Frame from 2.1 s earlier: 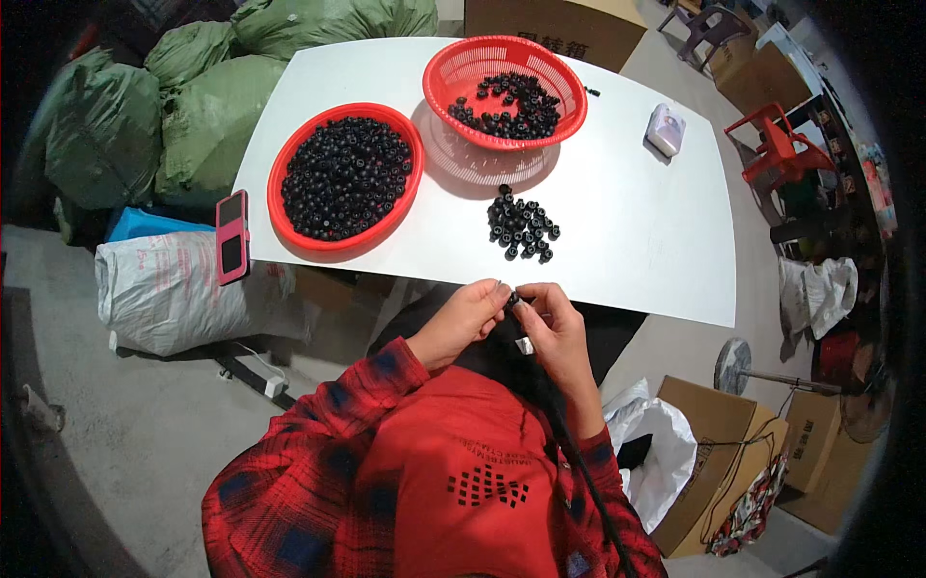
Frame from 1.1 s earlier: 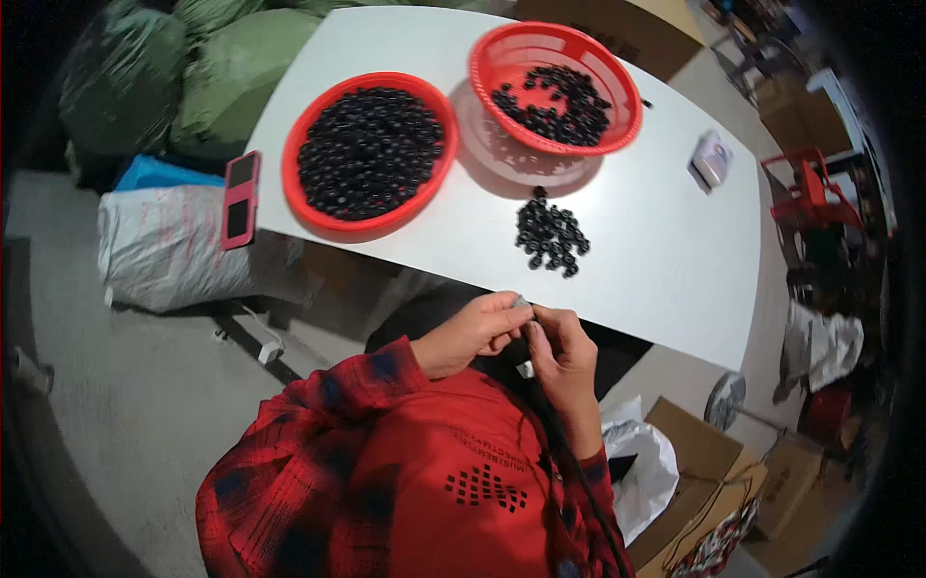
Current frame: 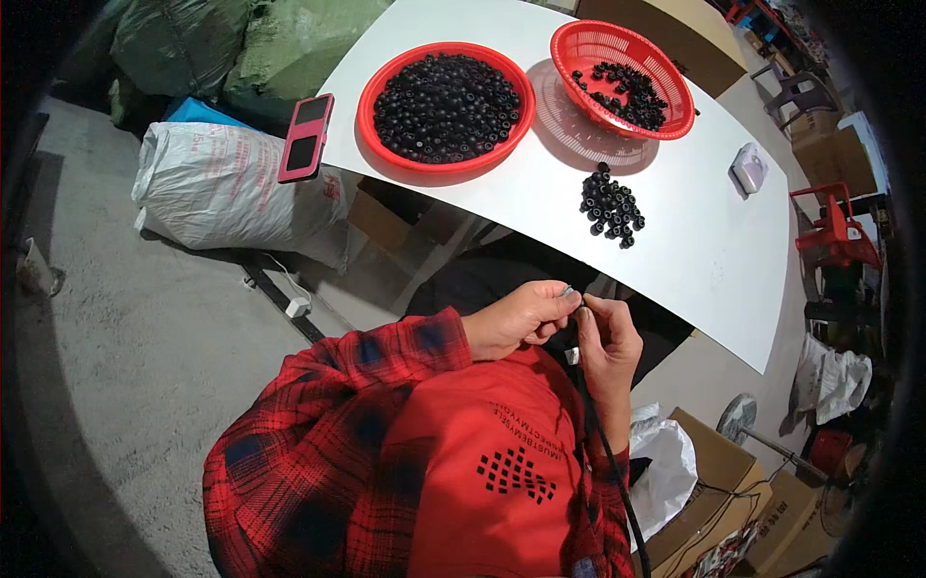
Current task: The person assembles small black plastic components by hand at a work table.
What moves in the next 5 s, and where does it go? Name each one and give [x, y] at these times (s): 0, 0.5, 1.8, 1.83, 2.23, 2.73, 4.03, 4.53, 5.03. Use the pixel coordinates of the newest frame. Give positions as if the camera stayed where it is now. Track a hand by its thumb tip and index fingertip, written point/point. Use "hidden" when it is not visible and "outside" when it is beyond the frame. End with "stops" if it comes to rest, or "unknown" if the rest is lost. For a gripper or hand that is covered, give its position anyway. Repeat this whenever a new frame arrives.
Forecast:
small black plastic bead-shaped part: [580, 305] [579, 303] [577, 323] stops
left hand: [576, 293]/[570, 311] [573, 293]/[569, 310] [576, 315]/[572, 328] [576, 314]/[572, 328] [574, 315]/[570, 328] [572, 313]/[567, 328] [571, 319]/[562, 334] [574, 316]/[572, 330] [570, 314]/[569, 324]
right hand: [584, 313]/[587, 301] [583, 313]/[589, 304] [603, 304]/[604, 296] [603, 304]/[604, 296] [603, 305]/[603, 297] [601, 304]/[600, 296] [598, 304]/[598, 294] [607, 306]/[599, 299] [587, 320]/[585, 316]

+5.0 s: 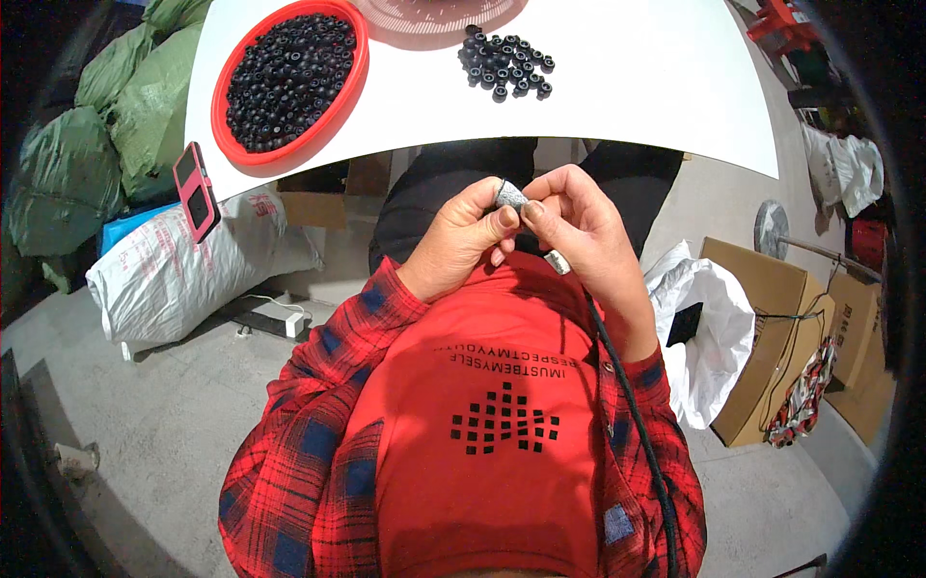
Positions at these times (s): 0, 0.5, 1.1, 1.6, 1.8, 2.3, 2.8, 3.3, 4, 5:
left hand: [511, 205]/[520, 214] [509, 201]/[524, 209] [496, 186]/[520, 189] [497, 188]/[520, 186] [495, 189]/[518, 189] [493, 185]/[523, 193] [489, 194]/[525, 204] [495, 184]/[518, 202] [506, 196]/[519, 213] [511, 212]/[522, 232]
right hand: [533, 202]/[531, 198] [537, 204]/[529, 198] [519, 217]/[528, 205] [515, 216]/[532, 200] [514, 217]/[532, 200] [512, 217]/[528, 194] [510, 220]/[527, 195] [549, 184]/[544, 171] [545, 172]/[546, 162] [584, 151]/[580, 148]

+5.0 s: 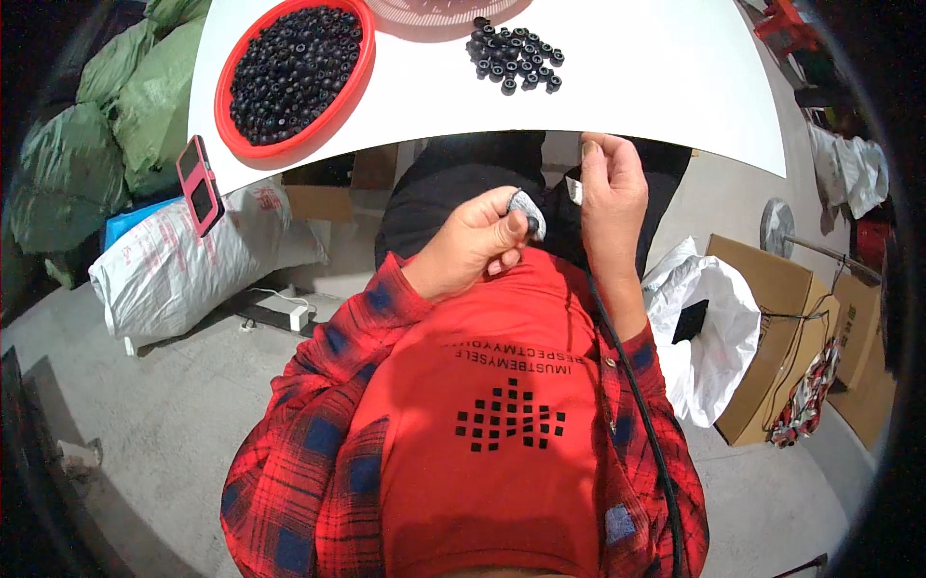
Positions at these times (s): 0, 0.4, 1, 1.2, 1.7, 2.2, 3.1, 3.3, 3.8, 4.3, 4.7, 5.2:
small black plastic bead-shaped part: [531, 225] [526, 210] [528, 207] [528, 207] [533, 233] [525, 211] [523, 206] [524, 202] [518, 202] [525, 198] [528, 186] [531, 169]
left hand: [521, 205]/[531, 226] [512, 194]/[528, 211] [514, 199]/[532, 203] [517, 195]/[527, 208] [528, 220]/[535, 233] [514, 200]/[529, 213] [506, 190]/[529, 209] [505, 184]/[533, 205] [496, 180]/[526, 207] [503, 174]/[533, 194] [510, 163]/[534, 193] [512, 143]/[544, 177]
right hand: [593, 145]/[589, 143] [564, 168]/[561, 159] [556, 168]/[554, 158] [553, 168]/[551, 158] [560, 159]/[556, 153] [555, 175]/[539, 175] [540, 195]/[526, 193] [543, 193]/[526, 191] [531, 190]/[525, 197] [543, 186]/[526, 185] [539, 168]/[529, 177] [549, 152]/[534, 161]

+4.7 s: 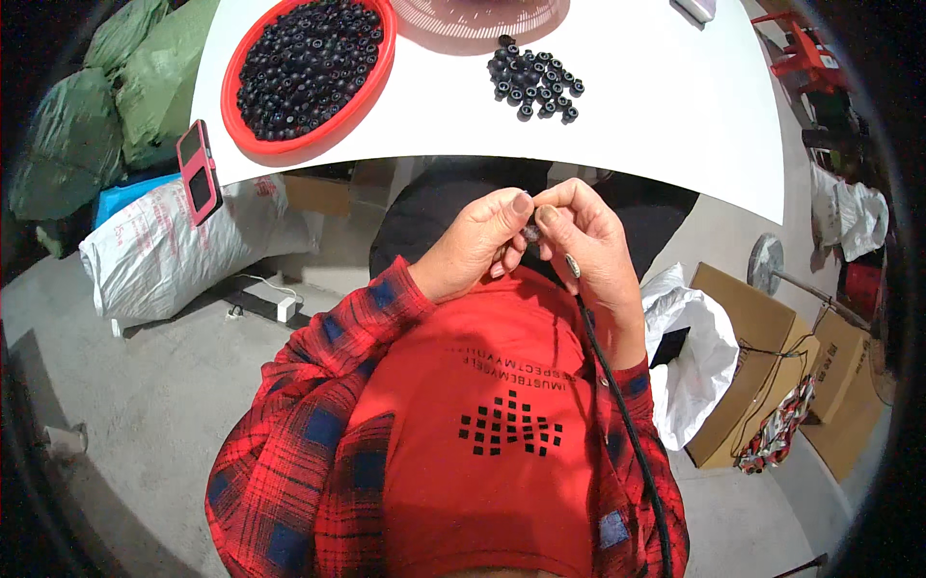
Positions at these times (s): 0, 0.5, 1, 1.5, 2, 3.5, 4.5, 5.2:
small black plastic bead-shaped part: [532, 217] [538, 199] [538, 192] [539, 190] [540, 190] hidden hidden hidden
small black plastic bead-shaped part: hidden hidden hidden hidden hidden [493, 99] [496, 128] [549, 167]
left hand: [518, 192]/[537, 222] [522, 171]/[549, 207] [516, 161]/[548, 203] [523, 156]/[543, 199] [534, 165]/[540, 202] [491, 97]/[462, 92] [483, 118]/[491, 139] [535, 151]/[548, 167]
right hand: [547, 202]/[535, 208] [558, 186]/[542, 193] [541, 201]/[543, 190] [541, 201]/[545, 191] [548, 190]/[545, 192] [589, 153]/[572, 153] [567, 163]/[551, 162] [548, 187]/[555, 154]

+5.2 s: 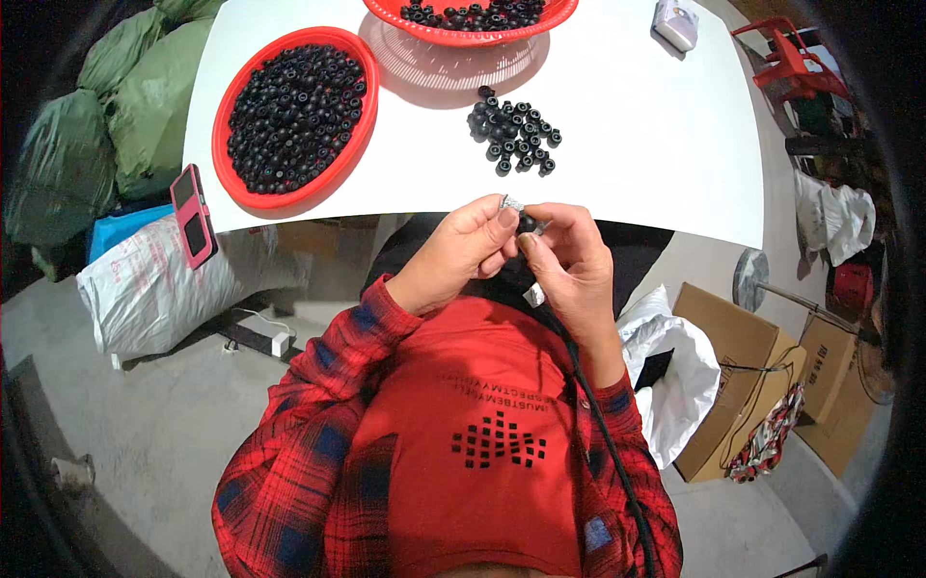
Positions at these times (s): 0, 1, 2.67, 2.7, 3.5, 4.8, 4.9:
small black plastic bead-shaped part: [525, 224] [521, 237] [520, 260] stops
left hand: [511, 211]/[525, 223] [506, 227]/[525, 230] [524, 255]/[519, 270] [524, 256]/[519, 271] [515, 249]/[515, 257] [519, 260]/[510, 275] [516, 262]/[508, 277]
right hand: [525, 243]/[531, 211] [534, 245]/[530, 220] [540, 220]/[535, 211] [540, 220]/[535, 211] [549, 233]/[538, 229] [533, 227]/[535, 218] [533, 226]/[536, 217]

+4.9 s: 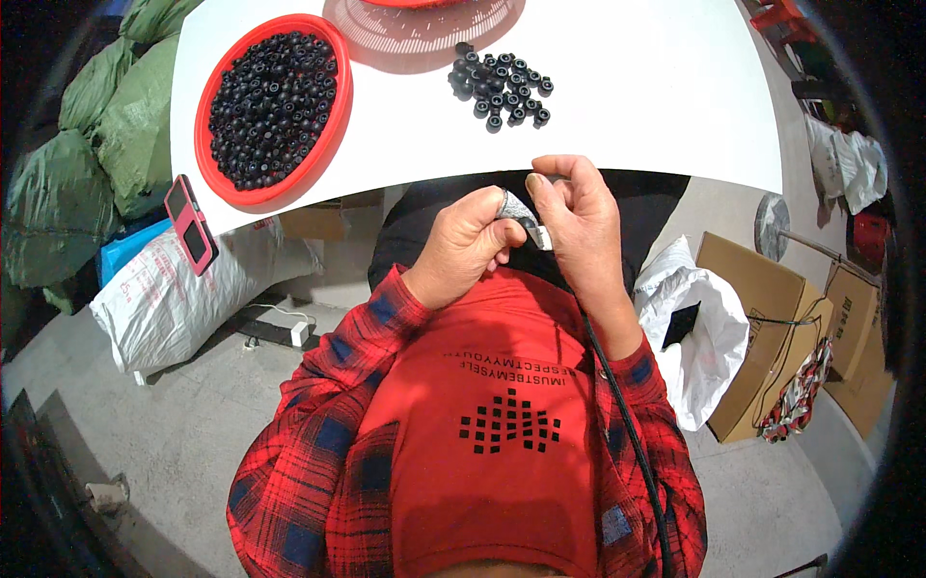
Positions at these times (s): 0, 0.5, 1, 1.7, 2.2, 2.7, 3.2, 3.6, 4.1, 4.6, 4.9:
left hand: [520, 223]/[514, 240] [518, 215]/[521, 226] [505, 201]/[511, 212] [517, 221]/[517, 231] [507, 209]/[525, 218] [500, 197]/[522, 201] [497, 213]/[505, 224] [494, 208]/[510, 223] [497, 206]/[517, 224] [503, 214]/[518, 230] [491, 203]/[513, 229]
right hand: [535, 181]/[537, 172] [575, 161]/[563, 162] [555, 209]/[541, 212] [534, 214]/[536, 206] [534, 216]/[527, 201] [526, 222]/[529, 204] [519, 241]/[523, 215] [520, 231]/[525, 209] [521, 236]/[527, 211] [527, 230]/[532, 227] [548, 224]/[555, 205]

